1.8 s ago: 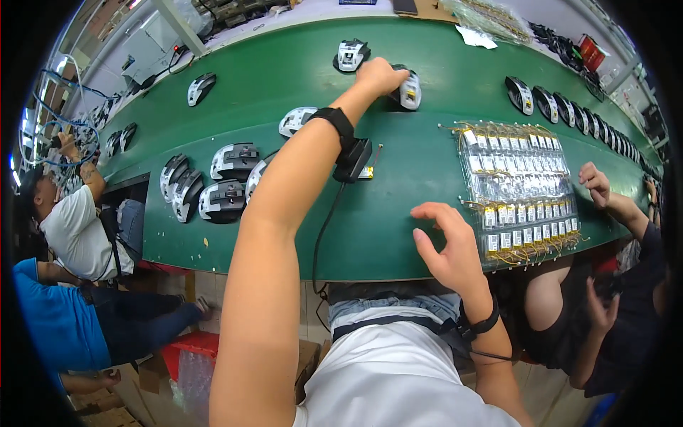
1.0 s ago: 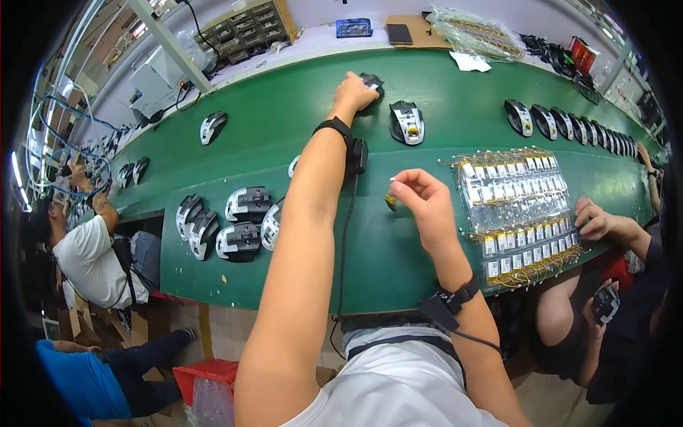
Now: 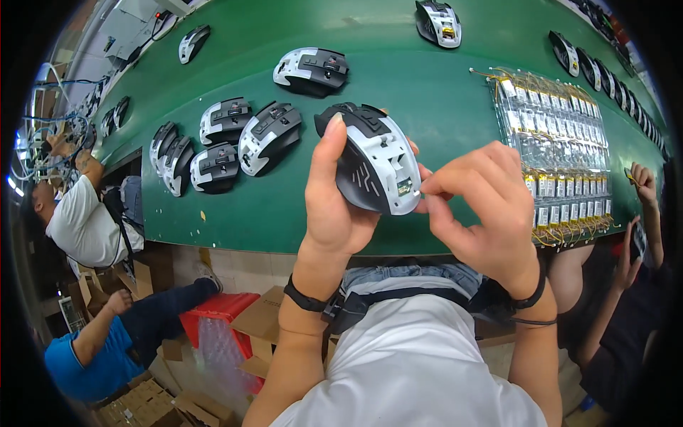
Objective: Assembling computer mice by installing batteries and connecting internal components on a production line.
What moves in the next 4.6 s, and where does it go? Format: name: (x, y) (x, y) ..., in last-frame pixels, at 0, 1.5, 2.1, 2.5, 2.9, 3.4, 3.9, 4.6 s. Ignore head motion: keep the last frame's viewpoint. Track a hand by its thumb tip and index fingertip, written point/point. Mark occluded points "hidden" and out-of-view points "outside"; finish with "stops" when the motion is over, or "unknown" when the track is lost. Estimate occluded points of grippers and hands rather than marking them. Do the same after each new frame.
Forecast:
black and white computer mouse: (372, 158) (375, 165) (382, 169) (378, 161) (379, 162) (377, 159) (378, 120) (391, 127)
small silver battery with wires: hidden (469, 237) (472, 163) (422, 180) (423, 179) (422, 181) (432, 138) (423, 166)
left hand: (313, 124)/(393, 114) (310, 138)/(395, 107) (332, 150)/(391, 112) (334, 140)/(398, 117) (336, 139)/(389, 118) (336, 139)/(390, 116) (331, 82)/(381, 80) (333, 82)/(402, 88)
right hand: (440, 197)/(441, 189) (438, 228)/(435, 194) (480, 180)/(467, 128) (437, 192)/(439, 178) (441, 194)/(448, 192) (438, 191)/(443, 186) (442, 147)/(436, 124) (454, 182)/(445, 158)

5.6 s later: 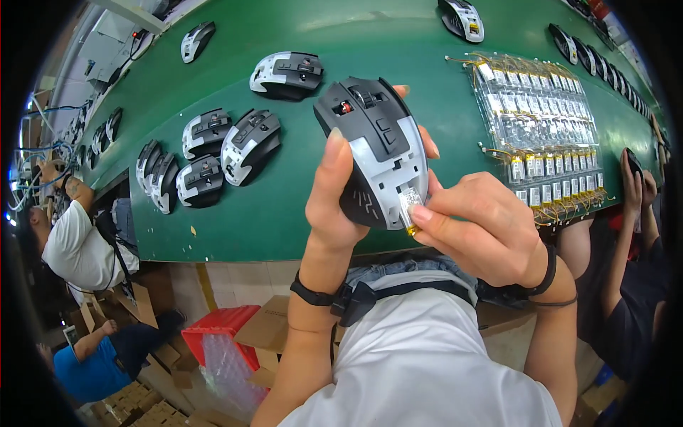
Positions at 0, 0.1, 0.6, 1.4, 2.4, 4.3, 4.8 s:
black and white computer mouse: (377, 152) (382, 154) (399, 162) (380, 153) (375, 39) (556, 34) (556, 34)
small silver battery with wires: (411, 209) (417, 212) (428, 205) (420, 175) (374, 39) hidden hidden
left hand: (315, 130)/(403, 93) (313, 130)/(405, 96) (347, 133)/(422, 111) (322, 129)/(388, 96) (358, 19)/(330, 9) (255, 34)/(245, 45) (360, 208)/(373, 97)
right hand: (423, 232)/(423, 212) (425, 234)/(427, 218) (431, 216)/(443, 202) (434, 188)/(444, 179) (466, 192)/(459, 152) (369, 142)/(330, 101) (373, 276)/(424, 110)

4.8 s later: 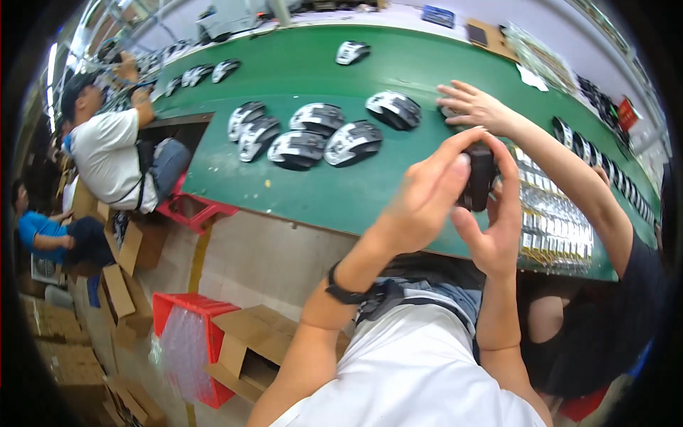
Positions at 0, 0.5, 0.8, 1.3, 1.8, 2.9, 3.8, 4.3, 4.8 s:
left hand: (484, 161)/(491, 129) (376, 66)/(391, 65) (424, 54)/(422, 52) (487, 131)/(487, 124) (429, 221)/(448, 184) (349, 285)/(346, 249) (402, 293)/(403, 273) (484, 258)/(487, 248) (386, 77)/(425, 99)
right hand: (466, 214)/(507, 143) (408, 274)/(408, 252) (374, 276)/(381, 216) (379, 275)/(373, 262) (427, 276)/(415, 274) (373, 289)/(379, 282) (376, 240)/(388, 231) (277, 131)/(305, 122) unknown

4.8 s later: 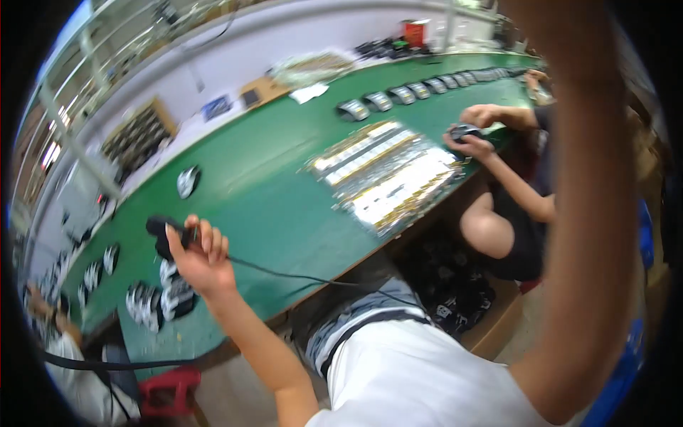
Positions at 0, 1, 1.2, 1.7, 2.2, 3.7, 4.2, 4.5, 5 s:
left hand: (161, 235)/(189, 226) (124, 419)/(145, 410) (264, 312)/(282, 316) (324, 273)/(313, 268) (338, 225)/(336, 238) (266, 80)/(276, 88) (321, 101)/(333, 121) (342, 73)/(341, 90) (300, 124)/(304, 133)
right hand: (560, 230)/(563, 196) (500, 232)/(483, 231) (398, 263)/(368, 262) (368, 236)/(337, 259) (359, 257)/(357, 251) (281, 77)/(273, 60) (325, 19)/(335, 26) (341, 7)/(343, 11) (314, 8)/(312, 7)

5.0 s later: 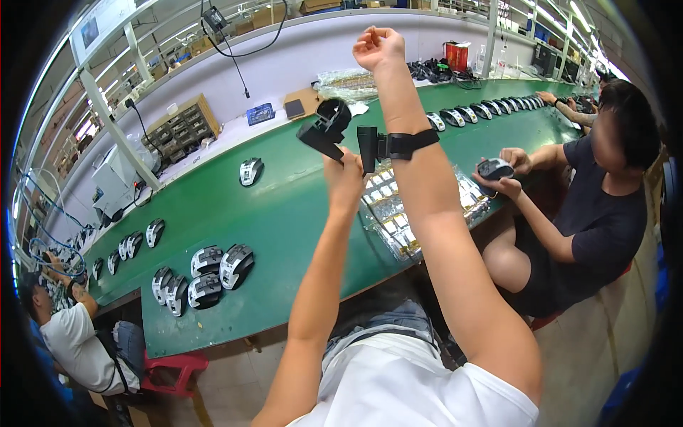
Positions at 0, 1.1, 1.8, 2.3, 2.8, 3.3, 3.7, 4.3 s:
left hand: (353, 144)/(356, 152) (300, 270)/(308, 263) (288, 308)/(294, 295) (322, 351)/(327, 347) outside (347, 408)/(358, 395) (321, 422)/(333, 403) outside
right hand: (374, 28)/(373, 27) (318, 251)/(302, 212) (352, 213)/(348, 195) (433, 258)/(424, 243) (512, 327)/(513, 322) (455, 298)/(456, 295) (455, 307)/(454, 302) (454, 313)/(450, 305)

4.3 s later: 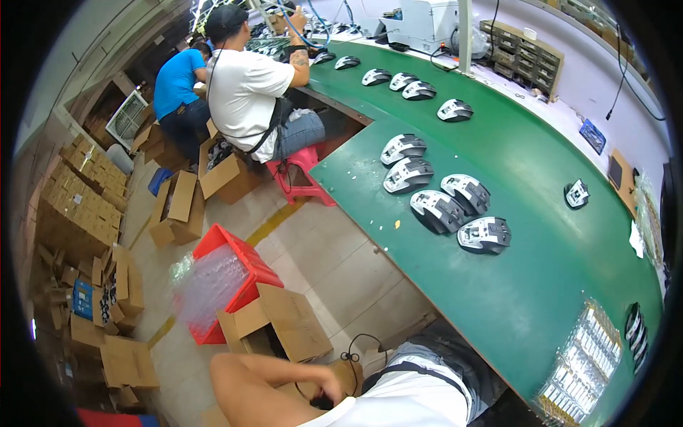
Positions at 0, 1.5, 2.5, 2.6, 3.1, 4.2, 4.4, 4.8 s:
left hand: (340, 413)/(340, 415) (447, 369)/(463, 353) (443, 323)/(469, 301) (447, 312)/(461, 276) (474, 241)/(438, 179) (408, 360)/(403, 358) (375, 388)/(380, 375) (372, 393)/(378, 391)
right hand: outside (470, 344)/(475, 325) (449, 345)/(455, 323) (431, 352)/(441, 330) (397, 375)/(414, 352) (476, 405)/(470, 399) outside/(467, 423) outside/(466, 423)

